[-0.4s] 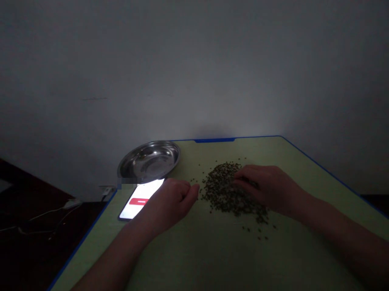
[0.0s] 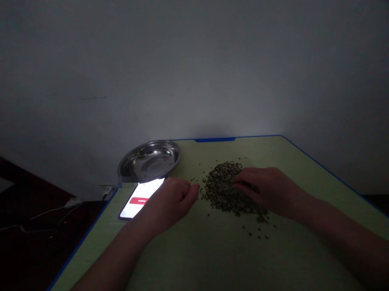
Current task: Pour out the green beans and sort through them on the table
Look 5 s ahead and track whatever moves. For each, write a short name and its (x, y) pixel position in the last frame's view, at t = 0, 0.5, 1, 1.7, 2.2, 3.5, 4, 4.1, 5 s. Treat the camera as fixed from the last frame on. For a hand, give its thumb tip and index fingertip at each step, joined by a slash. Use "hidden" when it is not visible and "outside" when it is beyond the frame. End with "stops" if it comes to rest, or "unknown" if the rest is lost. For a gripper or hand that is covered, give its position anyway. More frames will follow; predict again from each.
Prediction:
clear plastic protractor: (235, 194) (234, 202) (234, 214) (234, 228) (240, 228) (236, 229) (236, 231) (236, 231) (238, 234)
pile of green mung beans: (227, 188) (227, 189) (228, 192) (228, 194) stops
left hand: (198, 186)/(186, 209) (199, 186)/(186, 209) (199, 187)/(185, 208) (200, 187)/(185, 208) (201, 187)/(187, 210) (203, 189)/(186, 209) stops
right hand: (237, 185)/(237, 188) (235, 195)/(238, 198) (236, 206)/(239, 210) (235, 222)/(240, 225) (239, 222)/(245, 228) (232, 223)/(238, 228) (232, 225)/(239, 230) (233, 225)/(238, 230) (236, 226)/(242, 233)

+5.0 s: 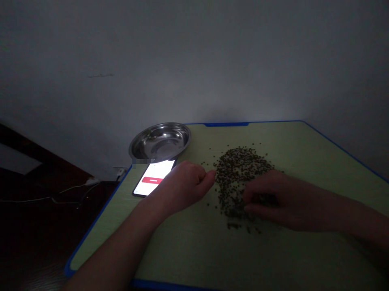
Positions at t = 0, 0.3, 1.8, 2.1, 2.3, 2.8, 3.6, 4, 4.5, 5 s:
clear plastic protractor: (250, 217) (251, 217) (253, 221) (252, 217) (253, 217) (250, 236) (250, 274) (255, 256) (307, 273) (284, 266)
pile of green mung beans: (241, 179) (241, 180) (242, 180) (242, 181) (242, 180) (245, 177) (249, 182) stops
right hand: (249, 209)/(255, 215) (249, 209)/(255, 215) (250, 213)/(257, 218) (248, 209)/(256, 215) (249, 209)/(256, 215) (245, 223)/(250, 227) (243, 262)/(248, 265) (249, 245)/(253, 247) (289, 248)/(299, 261) (279, 249)/(282, 259)

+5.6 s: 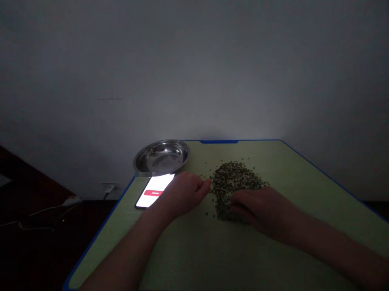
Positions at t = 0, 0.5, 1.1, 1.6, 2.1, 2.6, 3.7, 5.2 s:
clear plastic protractor: (236, 215) (241, 184) (244, 197) (255, 209) (281, 230) (256, 227) (266, 230) (227, 226)
left hand: (211, 182)/(195, 197) (212, 182)/(196, 199) (212, 183)/(196, 199) (213, 183)/(196, 201) (213, 183)/(198, 202) (214, 185)/(197, 202) (215, 186)/(198, 204) (208, 179)/(192, 196)
right hand: (236, 207)/(237, 211) (240, 174)/(242, 177) (244, 188)/(247, 191) (257, 203)/(258, 207) (271, 214)/(277, 225) (247, 211)/(253, 218) (254, 213)/(258, 220) (219, 215)/(221, 216)

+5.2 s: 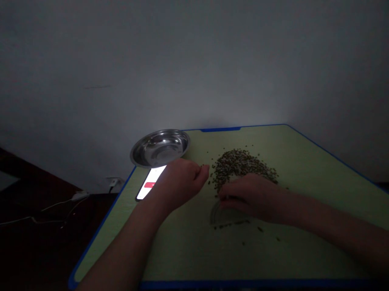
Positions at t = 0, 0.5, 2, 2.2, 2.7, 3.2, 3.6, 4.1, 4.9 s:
clear plastic protractor: (231, 214) (262, 221) (261, 232) (262, 242) (249, 259) (250, 268) (276, 206) (285, 150) (215, 145)
left hand: (209, 168)/(194, 186) (212, 170)/(196, 189) (214, 172)/(195, 191) (214, 172)/(196, 191) (215, 173)/(197, 193) (215, 174)/(197, 193) (215, 174)/(197, 193) (210, 172)/(194, 191) (190, 149)/(189, 170)
right hand: (223, 204)/(224, 205) (252, 207)/(256, 212) (250, 219)/(251, 222) (252, 221)/(252, 226) (236, 239)/(236, 243) (237, 251)/(237, 257) (270, 197)/(270, 201) (283, 143)/(289, 152) (212, 141)/(212, 138)

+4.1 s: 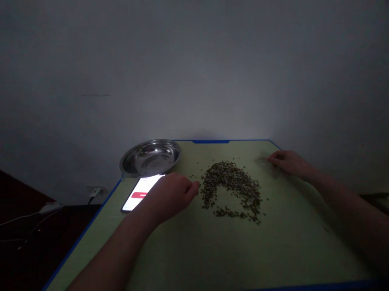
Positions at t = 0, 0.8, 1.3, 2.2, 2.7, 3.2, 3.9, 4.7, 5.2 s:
clear plastic protractor: (267, 164) (206, 157) (191, 182) (193, 239) (206, 259) (269, 207) (265, 243) (263, 247) (254, 245)
pile of green mung beans: (231, 184) (231, 184) (222, 191) (227, 183) (229, 183) (230, 189) stops
left hand: (199, 184)/(183, 203) (181, 162)/(179, 181) (177, 159)/(173, 181) (182, 161)/(177, 180) (184, 162)/(178, 182) (188, 164)/(181, 184) (190, 166)/(184, 185) (193, 167)/(186, 187) (194, 168)/(187, 187)
right hand: (265, 157)/(271, 166) (203, 152)/(203, 150) (185, 176)/(185, 178) (185, 225)/(183, 226) (198, 243)/(196, 251) (264, 199)/(263, 203) (261, 228)/(259, 234) (256, 234)/(254, 241) (246, 230)/(245, 236)

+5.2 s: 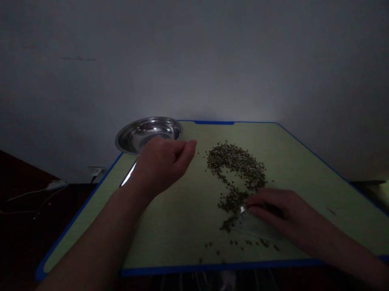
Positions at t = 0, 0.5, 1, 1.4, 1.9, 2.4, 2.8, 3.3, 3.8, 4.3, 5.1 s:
clear plastic protractor: (255, 222) (242, 225) (225, 239) (225, 250) (271, 212) (282, 240) (262, 252) (252, 225) (228, 226) (243, 245) (240, 256)
left hand: (196, 144)/(187, 166) (196, 145)/(187, 166) (197, 146)/(188, 167) (198, 147)/(188, 167) (198, 148)/(187, 168) (200, 150)/(189, 168) (200, 150)/(190, 169) (199, 150)/(187, 170) stops
right hand: (248, 209)/(245, 215) (234, 207)/(232, 212) (217, 221)/(216, 226) (217, 232)/(216, 239) (267, 200)/(265, 206) (275, 220)/(274, 232) (257, 237)/(258, 250) (246, 211)/(245, 219) (223, 212)/(222, 218) (235, 225)/(235, 232) (237, 245)/(234, 255)

